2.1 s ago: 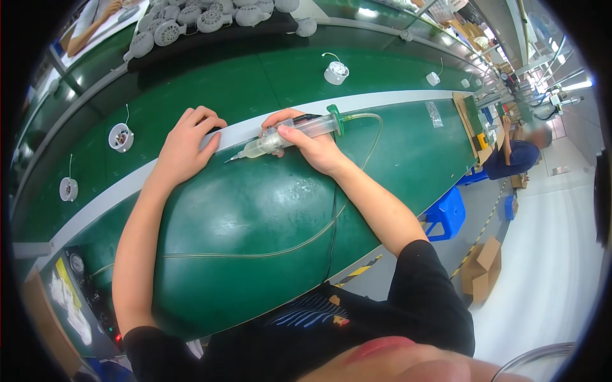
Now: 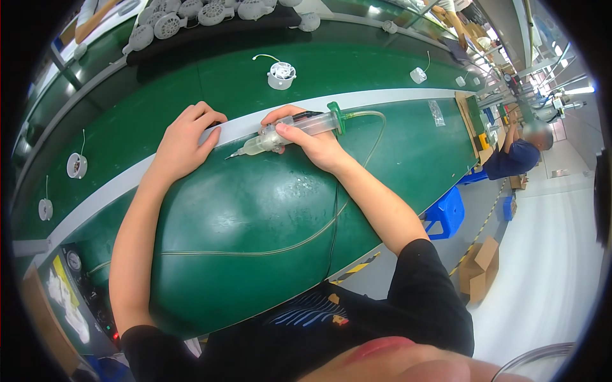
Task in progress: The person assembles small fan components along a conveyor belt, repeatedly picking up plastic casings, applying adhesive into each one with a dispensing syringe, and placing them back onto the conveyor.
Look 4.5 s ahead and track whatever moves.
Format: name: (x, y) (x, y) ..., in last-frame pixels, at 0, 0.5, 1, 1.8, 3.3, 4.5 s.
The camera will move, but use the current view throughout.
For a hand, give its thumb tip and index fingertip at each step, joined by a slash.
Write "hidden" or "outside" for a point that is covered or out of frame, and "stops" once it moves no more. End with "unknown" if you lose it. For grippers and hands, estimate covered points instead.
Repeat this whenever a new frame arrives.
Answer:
white plastic fan casing: (281, 75) (281, 75) (281, 75) (208, 98) (223, 123) (226, 123)
left hand: (216, 129)/(220, 121) (216, 129)/(220, 122) (213, 127)/(225, 96) (203, 118)/(205, 84) (222, 140)/(227, 103) (221, 141)/(230, 103)
right hand: (276, 126)/(265, 124) (275, 128)/(265, 124) (274, 128)/(264, 125) (275, 128)/(264, 126) (304, 104)/(274, 104) (284, 117)/(271, 103)

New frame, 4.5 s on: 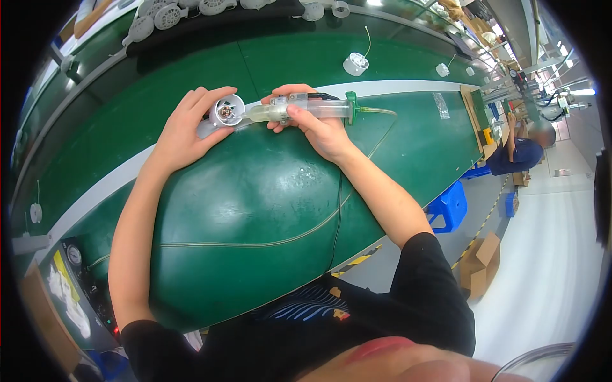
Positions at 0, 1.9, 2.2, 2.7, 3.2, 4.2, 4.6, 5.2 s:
clear dispensing syringe: (298, 110) (299, 108) (300, 108) (315, 93) (307, 99) (296, 107) stops
white plastic fan casing: (228, 111) (192, 133) (188, 133) (57, 184) stops
white plastic fan casing: (356, 64) (356, 64) (356, 64) (356, 64) (207, 106) (216, 116) (214, 118) (209, 120)
left hand: (222, 130)/(232, 91) (224, 128)/(231, 91) (223, 123)/(226, 89) (211, 110)/(219, 86) (218, 111)/(221, 82) (226, 127)/(228, 93) stops
right hand: (288, 105)/(274, 91) (286, 108)/(279, 89) (289, 106)/(279, 88) (316, 78)/(304, 61) (331, 74)/(283, 80) (292, 102)/(275, 87) stops

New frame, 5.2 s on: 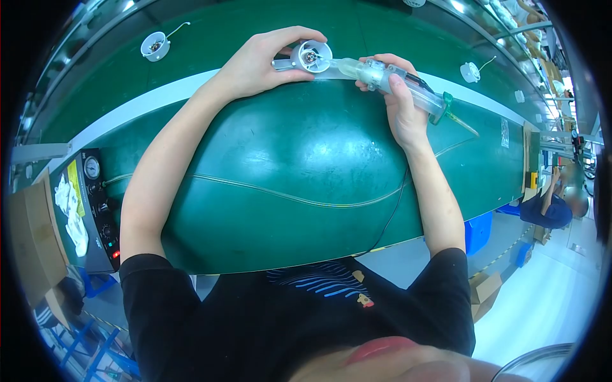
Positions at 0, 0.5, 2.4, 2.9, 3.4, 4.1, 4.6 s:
white plastic fan casing: (314, 56) (283, 11) (178, 30) stops
left hand: (309, 75)/(323, 42) (278, 28)/(285, 6) unknown
right hand: (391, 76)/(375, 55) (410, 68)/(380, 53) (399, 70)/(367, 66) stops

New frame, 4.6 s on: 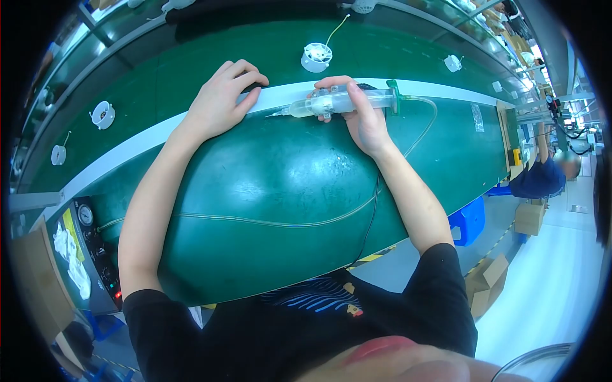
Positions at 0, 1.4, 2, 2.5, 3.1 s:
white plastic fan casing: (317, 57) (237, 63) (267, 86) (272, 93) (272, 90)
left hand: (253, 89)/(260, 83) (241, 77)/(234, 48) (265, 104)/(272, 69) (270, 112)/(281, 75) (268, 113)/(277, 73)

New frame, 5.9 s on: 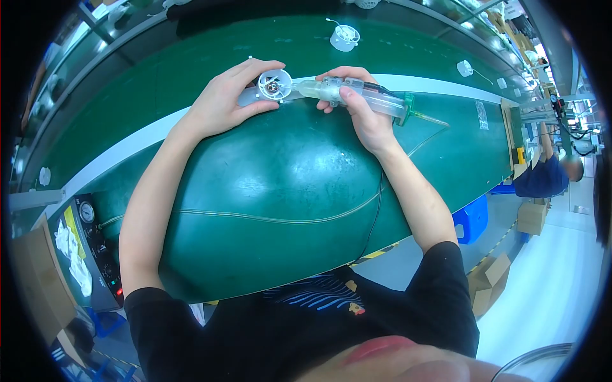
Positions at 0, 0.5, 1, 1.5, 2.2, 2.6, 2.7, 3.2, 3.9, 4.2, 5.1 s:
clear dispensing syringe: hidden (354, 95) (354, 95) (356, 95) (358, 96) (356, 94) (356, 94) (358, 93) (366, 86) (363, 88) (357, 91)
white plastic fan casing: (274, 84) (273, 84) (272, 85) (271, 85) (270, 86) (269, 87) (268, 88) (226, 44) stops
white plastic fan casing: (344, 38) (344, 38) (344, 38) (344, 38) (344, 38) (344, 38) (344, 38) (224, 47) (256, 69) (270, 79) (270, 81)
left hand: (275, 105)/(282, 68) (275, 105)/(281, 67) (275, 105)/(281, 67) (274, 105)/(281, 66) (273, 106)/(282, 67) (272, 105)/(282, 68) (273, 105)/(282, 68) (251, 68)/(251, 35) (258, 83)/(256, 49) (263, 95)/(270, 63) unknown

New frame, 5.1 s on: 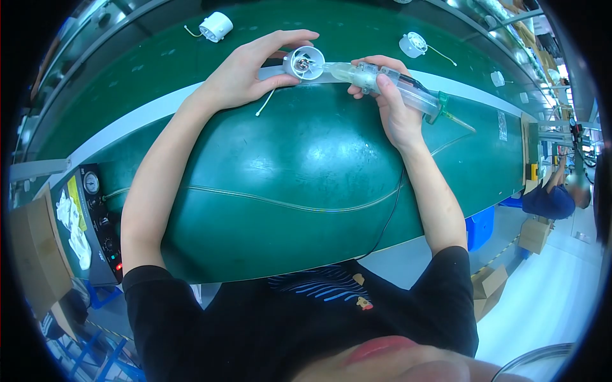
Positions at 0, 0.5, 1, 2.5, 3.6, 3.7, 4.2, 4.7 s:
white plastic fan casing: (305, 60) (304, 61) (135, 64) stops
white plastic fan casing: (413, 45) (413, 45) (413, 45) (413, 45) (285, 38) (295, 54) (303, 65) (305, 64)

